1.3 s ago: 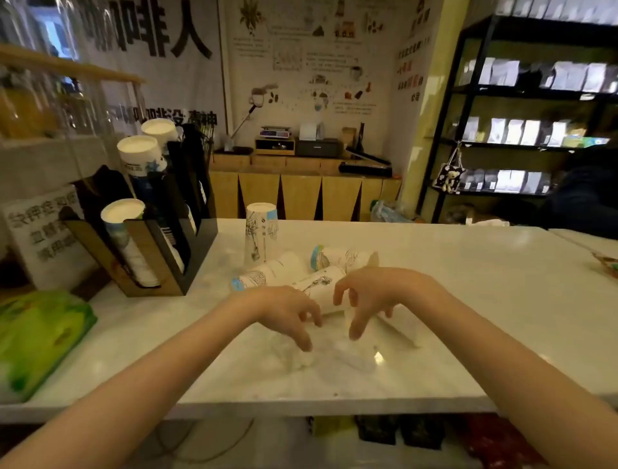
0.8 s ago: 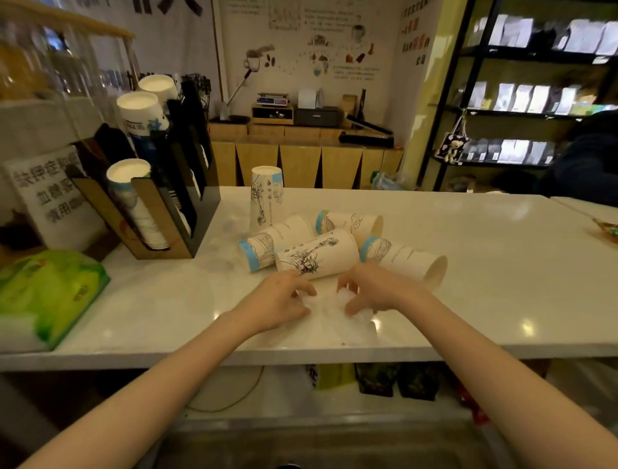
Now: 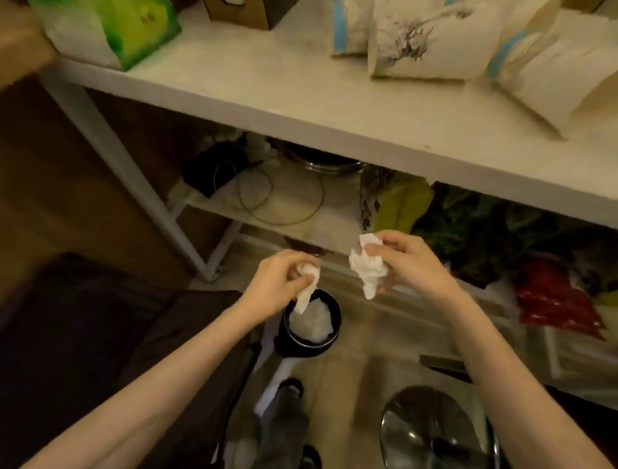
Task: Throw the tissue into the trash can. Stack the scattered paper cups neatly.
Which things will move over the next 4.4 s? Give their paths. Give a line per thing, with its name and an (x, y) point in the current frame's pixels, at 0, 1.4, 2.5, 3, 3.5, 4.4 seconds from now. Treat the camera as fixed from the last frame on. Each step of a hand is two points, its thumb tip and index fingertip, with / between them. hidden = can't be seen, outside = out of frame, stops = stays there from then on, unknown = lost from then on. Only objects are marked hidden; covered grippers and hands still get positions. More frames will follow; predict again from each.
crumpled white tissue: (306, 285) (302, 322) hidden hidden hidden hidden
crumpled white tissue: (368, 265) (321, 328) hidden hidden hidden hidden
white paper cup with blue base: (355, 26) (355, 26) (355, 26) (355, 26) (355, 26) (385, 5)
paper cup with black plant drawing: (435, 41) (435, 41) (435, 41) (435, 41) (435, 41) outside
left hand: (314, 277)/(321, 263) (303, 330)/(302, 315) (393, 231)/(399, 196) outside outside (384, 27)/outside
right hand: (363, 247)/(360, 249) (323, 324)/(329, 313) (403, 233)/(407, 200) (558, 0)/outside (482, 6)/outside outside

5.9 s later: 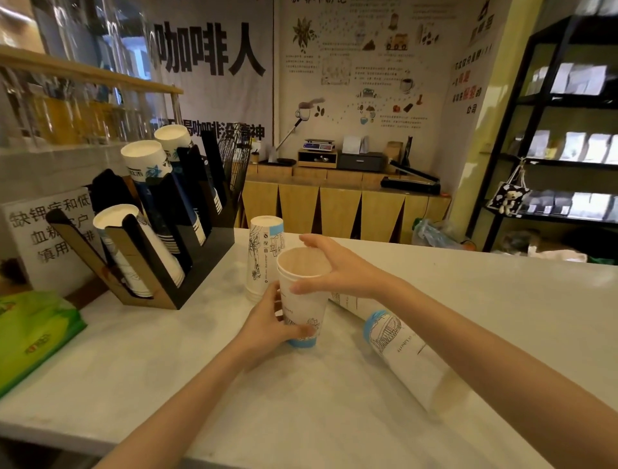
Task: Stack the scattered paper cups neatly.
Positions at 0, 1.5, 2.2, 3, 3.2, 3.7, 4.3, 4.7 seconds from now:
white paper cup with blue base: (303, 308) (314, 297) (314, 297) (306, 306) (305, 311) (301, 308) (310, 267) (321, 183)
white paper cup with blue base: (355, 304) (358, 273) (310, 215) (309, 273) hidden hidden hidden hidden
white paper cup with blue base: (413, 360) (461, 329) (398, 258) (312, 234) (310, 244) (305, 255) (298, 219) hidden
left hand: (316, 329)/(295, 280) (399, 294)/(417, 246) (327, 190)/(294, 146) (333, 284)/(303, 236) (323, 301)/(296, 257) (318, 281)/(285, 225) (308, 243)/(289, 207) (273, 192)/(274, 186)
right hand: (288, 282)/(297, 232) (478, 336)/(437, 320) (406, 281)/(381, 248) (346, 270)/(295, 244) (332, 292)/(278, 263) (298, 296)/(293, 216) (303, 290)/(313, 252) (329, 193)/(341, 167)

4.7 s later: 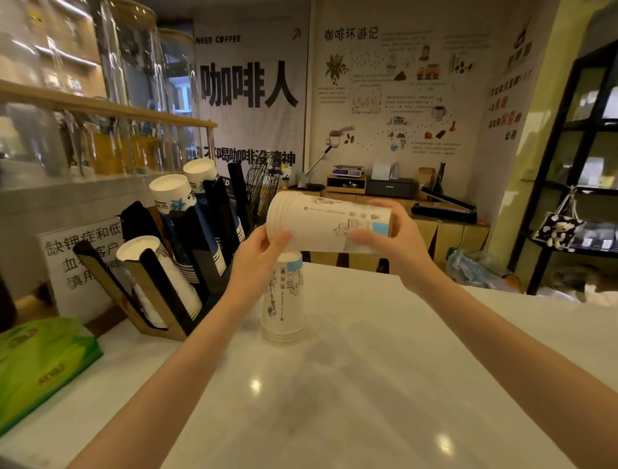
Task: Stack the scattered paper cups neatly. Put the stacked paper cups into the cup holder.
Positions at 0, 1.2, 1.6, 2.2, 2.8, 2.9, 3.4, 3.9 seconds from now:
white paper cup with blue base: (338, 225) (282, 276) (281, 276) (243, 184) (73, 125) (76, 148) (92, 235) (108, 243)
short stack of printed paper cups: (284, 298) (284, 298) (278, 327) (218, 252) (60, 214) (65, 232) (84, 300) (104, 309)
left hand: (290, 229)/(292, 222) (286, 315)/(268, 291) (289, 316)/(272, 286) (252, 236)/(235, 193) (120, 205)/(100, 161) (121, 223)/(104, 180) (125, 240)/(111, 211) (137, 236)/(113, 208)
right hand: (349, 232)/(363, 203) (270, 259)/(289, 231) (277, 285)/(296, 276) (250, 201)/(262, 191) (94, 157)/(127, 144) (88, 174)/(126, 160) (153, 230)/(152, 239) (177, 246)/(181, 263)

